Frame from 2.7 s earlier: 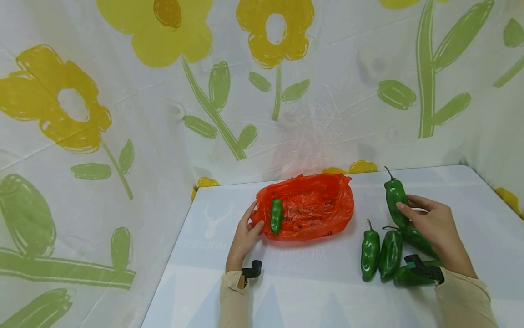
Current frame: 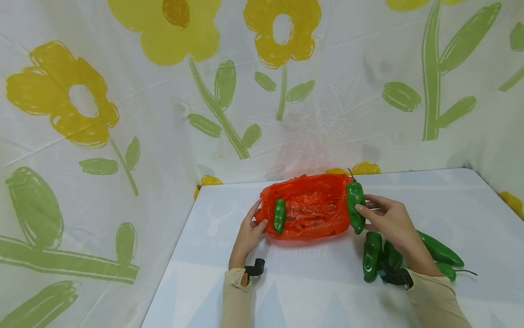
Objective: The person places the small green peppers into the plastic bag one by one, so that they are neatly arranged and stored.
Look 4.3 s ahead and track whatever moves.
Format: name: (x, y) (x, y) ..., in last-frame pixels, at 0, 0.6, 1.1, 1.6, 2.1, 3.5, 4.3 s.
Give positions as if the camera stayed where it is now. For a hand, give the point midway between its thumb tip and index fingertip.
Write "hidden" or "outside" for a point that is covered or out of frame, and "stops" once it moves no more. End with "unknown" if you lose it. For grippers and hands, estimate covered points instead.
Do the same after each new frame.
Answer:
small green pepper: (356, 206) (338, 205) (325, 205) (313, 205) (307, 205) (295, 208) (294, 211)
right hand: (359, 201) (340, 199) (327, 199) (314, 199) (307, 200) (297, 202) (294, 206)

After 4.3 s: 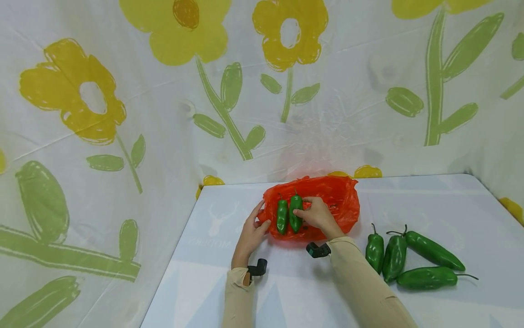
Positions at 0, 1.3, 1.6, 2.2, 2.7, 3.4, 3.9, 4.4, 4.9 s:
right hand: (297, 207) (296, 211) (296, 212) (296, 212) (296, 213) (296, 214) (300, 206) (306, 194) (332, 191)

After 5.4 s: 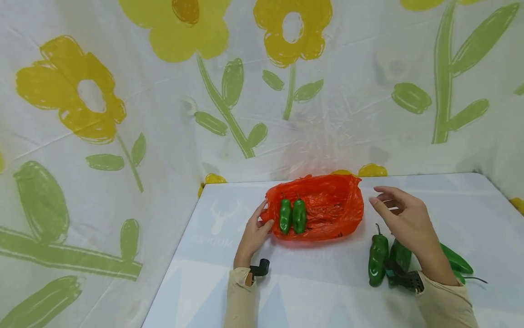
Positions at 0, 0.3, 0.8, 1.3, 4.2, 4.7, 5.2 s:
long green pepper with curved stem: (449, 257) (449, 257) (449, 257) (449, 257) (436, 234) (433, 229) (430, 226)
right hand: (373, 195) (391, 197) (407, 204) (415, 215) (438, 233) (437, 225) (434, 222)

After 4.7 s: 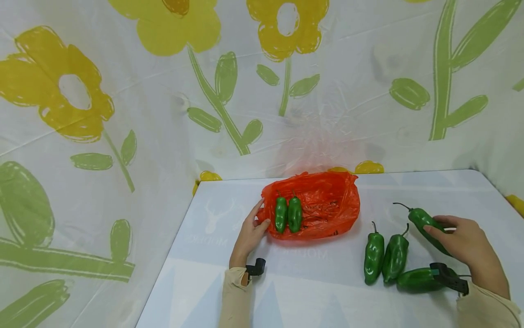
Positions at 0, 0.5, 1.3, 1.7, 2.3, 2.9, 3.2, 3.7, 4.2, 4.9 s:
long green pepper with curved stem: (431, 231) (428, 228) (419, 224) (413, 223) (405, 221) (400, 219) (398, 218) (391, 215) (379, 211) (355, 205)
right hand: (434, 223) (431, 220) (424, 215) (419, 213) (410, 212) (406, 210) (403, 208) (397, 205) (383, 200) (356, 194)

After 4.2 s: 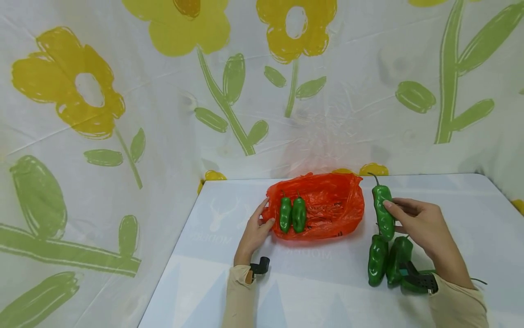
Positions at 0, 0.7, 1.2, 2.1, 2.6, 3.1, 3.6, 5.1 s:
long green pepper with curved stem: (384, 212) (360, 206) (347, 204) (334, 203) (328, 202) (322, 203) (319, 204) (314, 211)
right hand: (388, 201) (361, 195) (348, 194) (335, 194) (328, 194) (324, 194) (322, 194) (315, 205)

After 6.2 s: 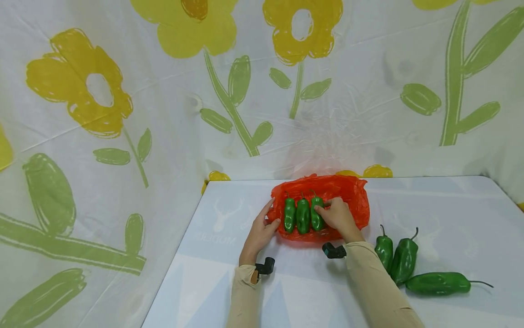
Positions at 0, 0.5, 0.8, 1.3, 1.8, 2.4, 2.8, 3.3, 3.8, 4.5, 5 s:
right hand: (318, 212) (317, 213) (316, 213) (317, 212) (316, 213) (316, 212) (316, 211) (318, 209) (319, 197) (331, 190) (360, 195)

